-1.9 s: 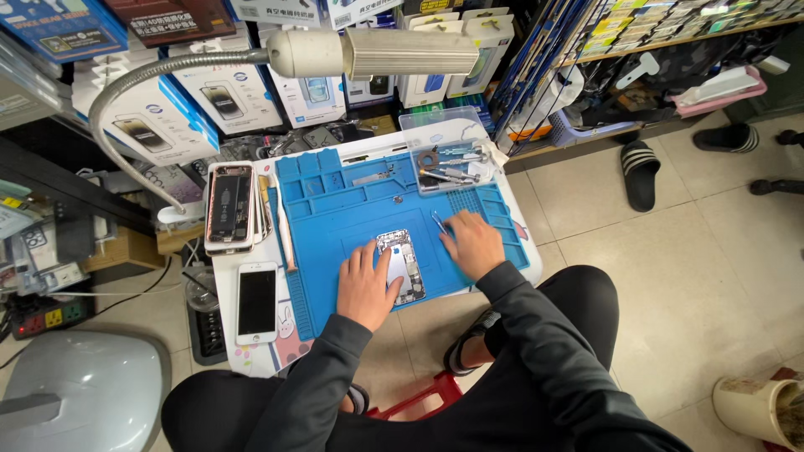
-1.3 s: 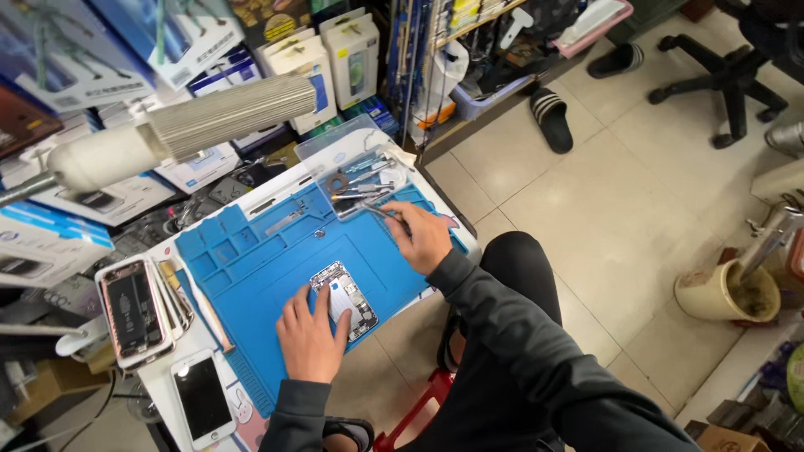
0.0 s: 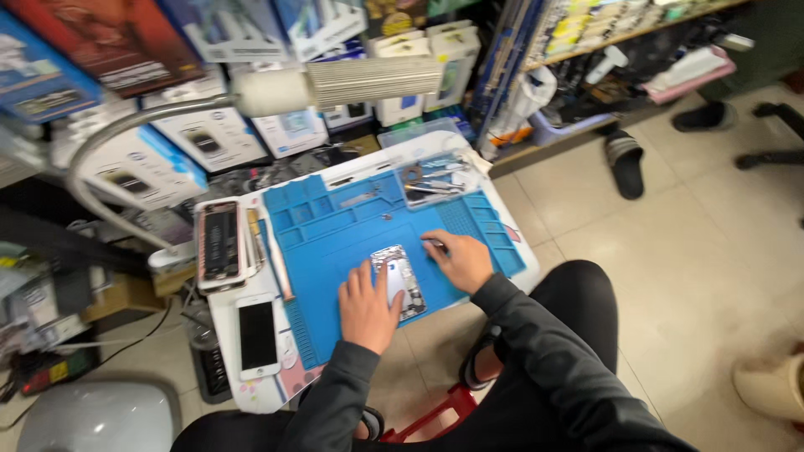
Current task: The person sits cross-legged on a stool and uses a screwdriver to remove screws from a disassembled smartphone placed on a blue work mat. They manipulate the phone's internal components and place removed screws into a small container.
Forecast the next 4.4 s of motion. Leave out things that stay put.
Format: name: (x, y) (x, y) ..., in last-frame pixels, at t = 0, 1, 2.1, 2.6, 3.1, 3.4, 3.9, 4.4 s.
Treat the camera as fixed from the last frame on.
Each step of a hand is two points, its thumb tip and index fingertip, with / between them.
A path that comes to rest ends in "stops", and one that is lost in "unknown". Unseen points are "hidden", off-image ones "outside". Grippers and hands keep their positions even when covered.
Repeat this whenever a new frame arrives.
slim metal tweezers: (438, 247) (441, 262) (429, 236) (429, 236) (444, 231) (453, 228) (468, 223) (448, 262)
left hand: (403, 293)/(384, 267) (404, 286)/(386, 259) (406, 287)/(384, 254) (405, 286)/(386, 254) (401, 295)/(381, 260) (404, 291)/(383, 260) (412, 295)/(384, 266) (401, 318)/(374, 283)
right hand: (427, 245)/(422, 240) (425, 260)/(423, 252) (428, 259)/(417, 234) (429, 270)/(413, 247) (431, 283)/(428, 265) (435, 282)/(424, 268) (445, 216)/(440, 208) (446, 277)/(453, 272)

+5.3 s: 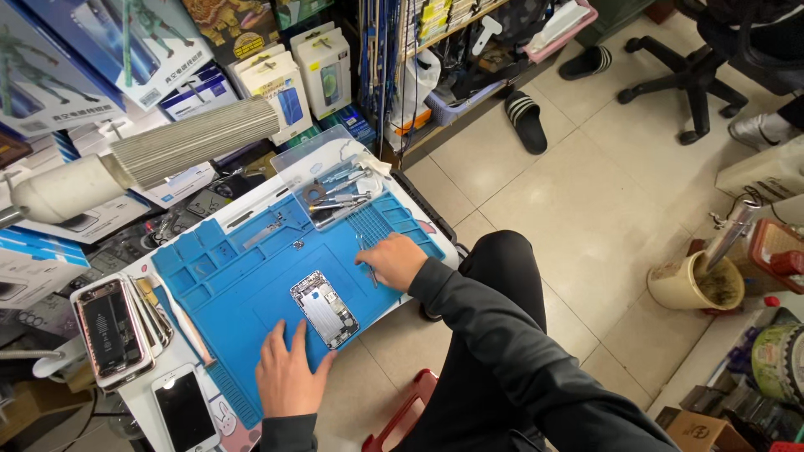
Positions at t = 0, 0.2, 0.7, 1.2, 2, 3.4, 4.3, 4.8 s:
slim metal tweezers: (367, 260) (362, 283) stops
small dark phone camera module: (298, 244) (298, 244) (298, 244) (301, 245) hidden (321, 273) stops
left hand: (334, 353)/(300, 323) (333, 348)/(299, 321) (335, 325)/(305, 304) (341, 317)/(305, 286) (337, 320)/(310, 294) (336, 307)/(315, 288) stops
right hand: (368, 274)/(360, 262) (377, 276)/(361, 267) (323, 267)/(327, 268) (304, 244)/(301, 244) (306, 246)/(310, 247) (325, 268)/(321, 269) (315, 276)/(310, 275) (315, 270)/(312, 269)

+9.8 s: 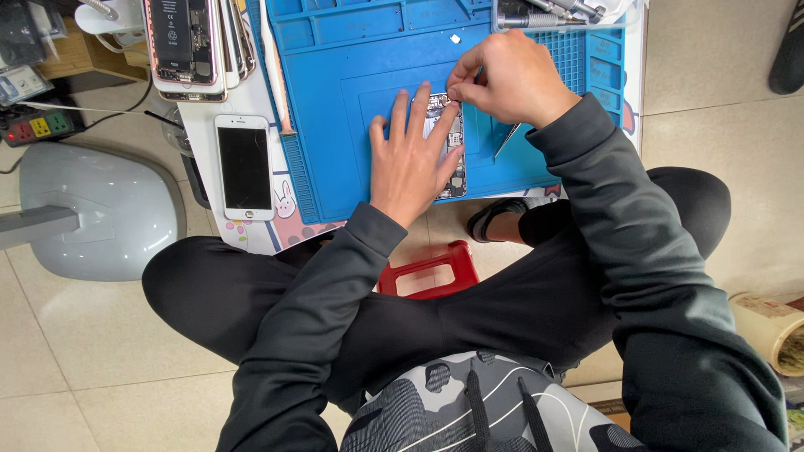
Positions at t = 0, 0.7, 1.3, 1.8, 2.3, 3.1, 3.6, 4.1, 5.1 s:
right hand: (455, 84)/(455, 93) (460, 84)/(453, 95) (459, 91)/(457, 89) (458, 93)/(458, 89) (459, 89)/(457, 88) (455, 91)/(457, 88) (456, 100)/(456, 90) (455, 90)/(459, 87) (465, 32)/(466, 33)

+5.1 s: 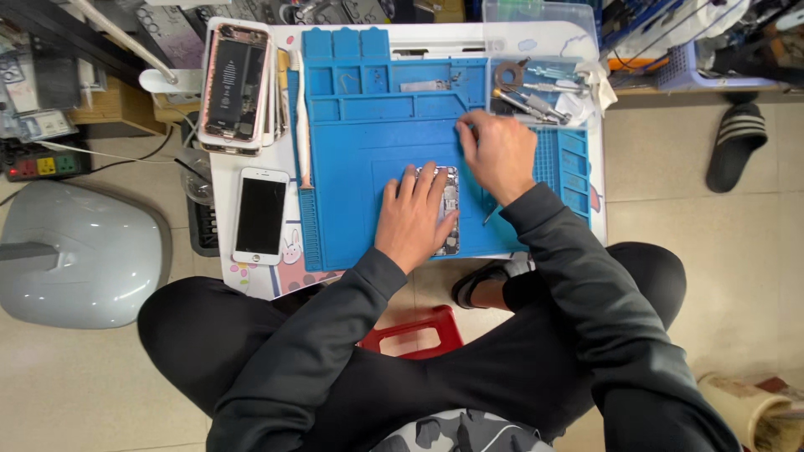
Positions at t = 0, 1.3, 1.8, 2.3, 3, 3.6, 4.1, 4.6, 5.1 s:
tiny silver metal bracket: (460, 126) hidden hidden hidden hidden (438, 183) (435, 186) (437, 185) (436, 178)
left hand: (458, 211)/(444, 172) (462, 212)/(450, 173) (456, 213)/(444, 174) (457, 217)/(442, 180) (456, 218)/(439, 176) (428, 187)/(436, 180) (430, 190)/(434, 187) (432, 185)/(437, 187) (432, 183)/(434, 183)
right hand: (465, 123)/(465, 124) (472, 178)/(475, 179) (460, 176)/(464, 178) (463, 182)/(463, 180) (464, 175)/(466, 178) (441, 187)/(440, 188) (445, 185)/(437, 186) (445, 187)/(441, 186) (445, 181)/(441, 179)

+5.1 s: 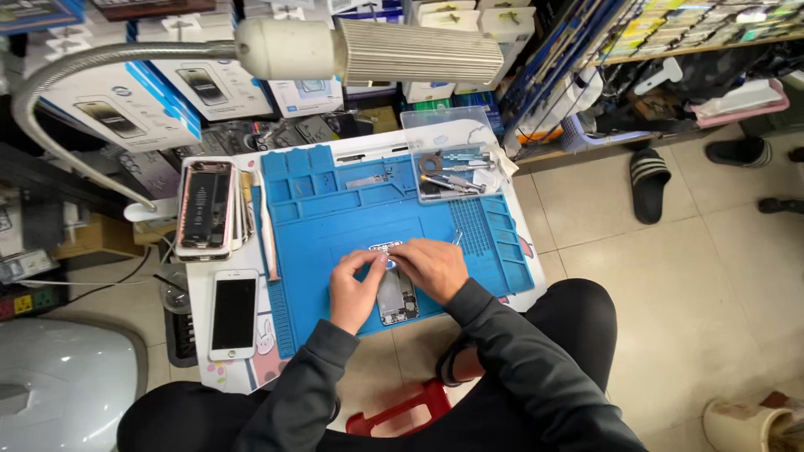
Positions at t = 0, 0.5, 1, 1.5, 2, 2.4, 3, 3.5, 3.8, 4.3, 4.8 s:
tiny silver metal bracket: (386, 252) (386, 256) (389, 260) (391, 259) (404, 251) stops
left hand: (386, 258)/(387, 257) (383, 259)/(390, 261) (387, 265)/(391, 268) (385, 261)/(392, 259) (395, 283)/(381, 260) (398, 286)/(381, 260) (399, 287)/(384, 260) (397, 286)/(383, 260) (395, 271)/(396, 252) stops
right hand: (393, 254)/(390, 253) (396, 258)/(391, 258) (395, 266)/(393, 262) (398, 259)/(397, 258) (409, 251)/(409, 249) (401, 250)/(402, 247) (400, 246)/(401, 243) (403, 245)/(402, 244) (404, 246)/(402, 246) (409, 243)/(409, 240) (409, 243)/(409, 238)

